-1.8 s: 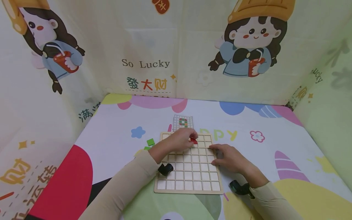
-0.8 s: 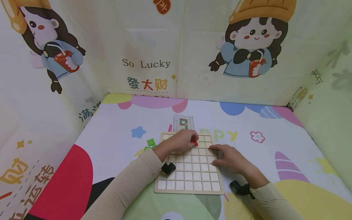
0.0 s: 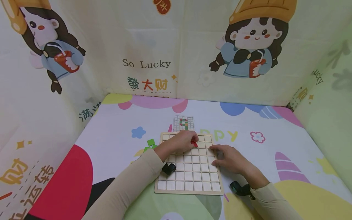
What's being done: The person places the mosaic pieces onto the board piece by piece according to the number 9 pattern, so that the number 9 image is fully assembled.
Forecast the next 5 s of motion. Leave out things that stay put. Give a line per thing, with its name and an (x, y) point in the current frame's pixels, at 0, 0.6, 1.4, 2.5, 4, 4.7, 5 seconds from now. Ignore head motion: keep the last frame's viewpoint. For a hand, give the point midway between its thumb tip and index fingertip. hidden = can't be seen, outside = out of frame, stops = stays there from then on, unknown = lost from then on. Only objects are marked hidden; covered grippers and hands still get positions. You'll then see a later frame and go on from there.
left hand: (195, 145) (196, 145) (195, 146) (195, 146) (175, 140) (161, 138) (156, 138)

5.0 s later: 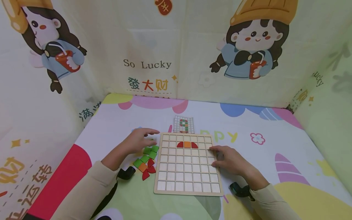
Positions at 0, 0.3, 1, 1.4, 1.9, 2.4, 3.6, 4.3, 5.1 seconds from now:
green square mosaic piece: (151, 142) (151, 142) (151, 143) (151, 142) (151, 142) (151, 141) (152, 141) (159, 141) (171, 144)
left hand: (157, 139) (154, 139) (152, 142) (151, 143) (150, 142) (149, 142) (150, 141) (158, 142) (171, 146)

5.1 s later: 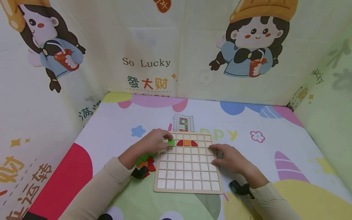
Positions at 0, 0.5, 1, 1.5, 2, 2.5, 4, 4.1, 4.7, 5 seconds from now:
green square mosaic piece: (171, 142) (176, 145) (177, 148) stops
left hand: (171, 144) (176, 147) (178, 150) (178, 151) (179, 150) (180, 150) (180, 151) (179, 151) (176, 147) (171, 144)

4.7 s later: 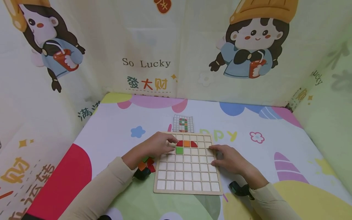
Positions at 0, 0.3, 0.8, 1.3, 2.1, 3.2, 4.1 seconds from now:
left hand: (176, 148) (171, 144) (162, 142) (157, 143) (154, 147) stops

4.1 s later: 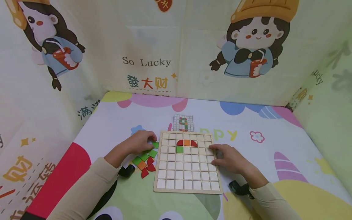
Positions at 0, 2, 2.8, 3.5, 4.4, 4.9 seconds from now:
green square mosaic piece: (155, 145) (172, 143) (180, 145) (187, 146) (191, 148) (192, 149)
left hand: (154, 146) (171, 144) (181, 146) (188, 147) (193, 149) (193, 150)

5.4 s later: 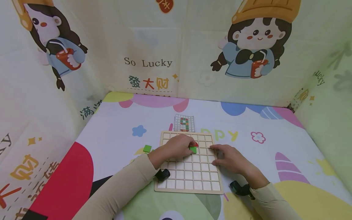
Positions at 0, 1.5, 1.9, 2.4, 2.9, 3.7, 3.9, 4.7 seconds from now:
left hand: (194, 151) (196, 152) (196, 151) (195, 150) (195, 151) (190, 147) (186, 145) (172, 143)

